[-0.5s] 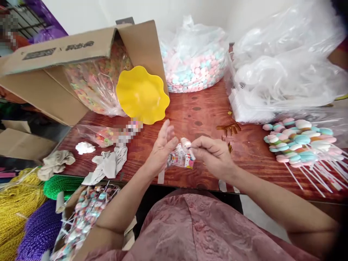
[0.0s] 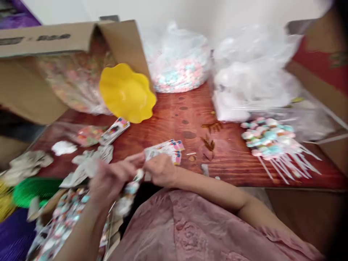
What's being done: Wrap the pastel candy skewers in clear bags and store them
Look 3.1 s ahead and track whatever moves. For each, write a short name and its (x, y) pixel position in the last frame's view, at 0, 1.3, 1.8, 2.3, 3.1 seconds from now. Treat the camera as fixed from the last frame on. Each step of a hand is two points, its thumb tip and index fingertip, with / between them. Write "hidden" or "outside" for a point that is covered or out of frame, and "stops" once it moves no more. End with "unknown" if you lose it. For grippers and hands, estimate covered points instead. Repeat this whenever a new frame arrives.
left hand: (118, 159)/(131, 173) (166, 157)/(173, 154) (166, 153)/(169, 155) (164, 154)/(165, 156) (163, 157)/(166, 159)

